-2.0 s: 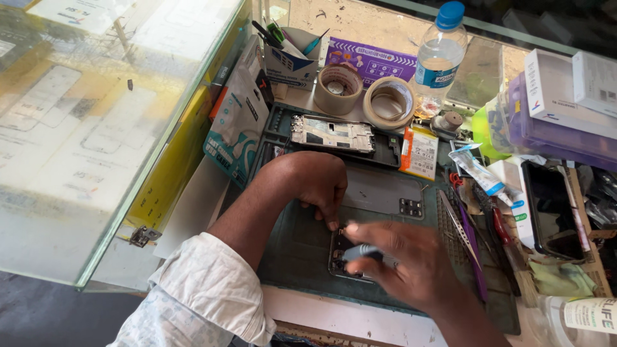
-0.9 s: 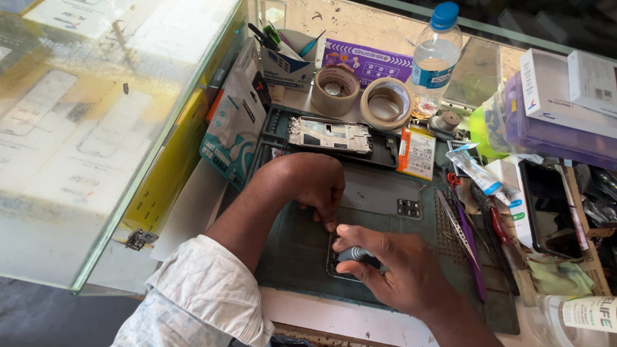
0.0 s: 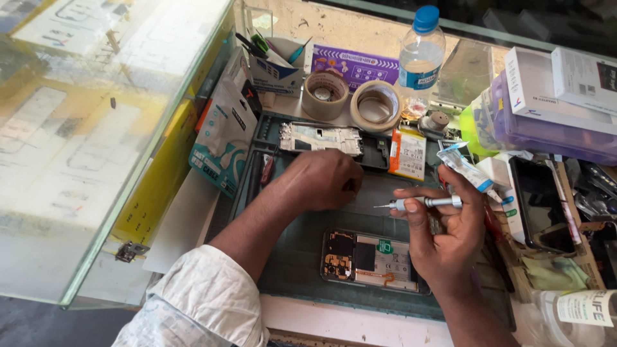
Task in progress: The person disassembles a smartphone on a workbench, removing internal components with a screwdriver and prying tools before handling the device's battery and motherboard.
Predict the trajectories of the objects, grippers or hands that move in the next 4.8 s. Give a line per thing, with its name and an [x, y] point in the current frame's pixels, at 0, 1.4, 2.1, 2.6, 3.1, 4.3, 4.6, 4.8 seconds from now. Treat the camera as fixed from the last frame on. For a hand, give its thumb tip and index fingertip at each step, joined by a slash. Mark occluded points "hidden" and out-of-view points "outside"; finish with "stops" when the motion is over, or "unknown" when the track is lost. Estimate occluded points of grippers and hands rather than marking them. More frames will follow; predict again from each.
grey precision screwdriver: [420, 202] [419, 197] [420, 200] [418, 200] [417, 202] [370, 255] [363, 259] [359, 260]
left hand: [348, 194]/[349, 189] [370, 196]/[374, 198] [370, 196]/[372, 199] [371, 195]/[372, 199] [370, 197]/[371, 200] [331, 233]/[331, 215] [329, 236]/[328, 220] [328, 237]/[327, 219]
right hand: [411, 203]/[440, 170] [408, 201]/[441, 166] [410, 204]/[448, 168] [408, 204]/[443, 168] [400, 206]/[440, 171] [357, 273]/[363, 235] [349, 275]/[353, 242] [345, 277]/[350, 244]

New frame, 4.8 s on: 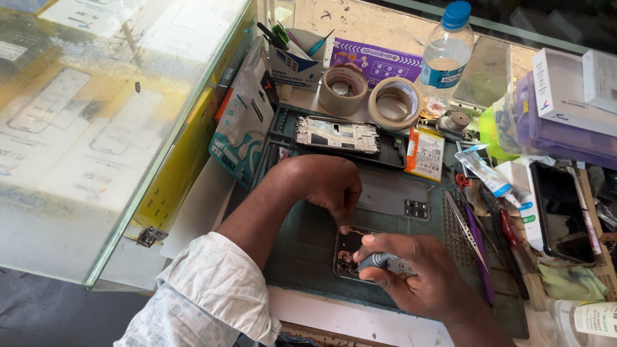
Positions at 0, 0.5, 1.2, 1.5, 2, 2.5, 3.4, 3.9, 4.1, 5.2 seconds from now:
grey precision screwdriver: [377, 259] [372, 263] [373, 261] [368, 263] [361, 273] [362, 274] [376, 261] [366, 268] [378, 259] [443, 205]
left hand: [342, 235]/[341, 216] [342, 235]/[342, 216] [343, 234]/[343, 216] [342, 233]/[342, 214] [352, 183]/[354, 174] [363, 192]/[367, 190] [359, 191]/[362, 183] [358, 185]/[366, 179] [365, 185]/[377, 178] [383, 201]/[421, 164]
right hand: [362, 276]/[369, 242] [354, 283]/[360, 239] [358, 275]/[361, 235] [355, 280]/[351, 235] [367, 287]/[361, 258] [349, 296]/[345, 254] [363, 281]/[362, 229] [357, 283]/[359, 248] [370, 271]/[375, 235] [432, 208]/[471, 176]

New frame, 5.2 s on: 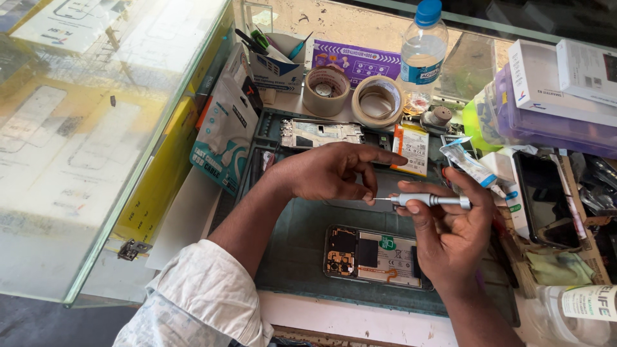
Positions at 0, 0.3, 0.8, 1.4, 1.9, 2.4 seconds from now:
grey precision screwdriver: [425, 200] [420, 200] [418, 199] [374, 207] [370, 210] [365, 211]
left hand: [368, 198]/[403, 160] [365, 198]/[401, 159] [367, 203]/[401, 161] [317, 220]/[315, 205] [322, 226]/[316, 208] [324, 228]/[317, 209]
right hand: [414, 202]/[450, 169] [410, 205]/[443, 170] [407, 207]/[439, 168] [363, 219]/[380, 180] [361, 223]/[371, 180] [356, 222]/[370, 184]

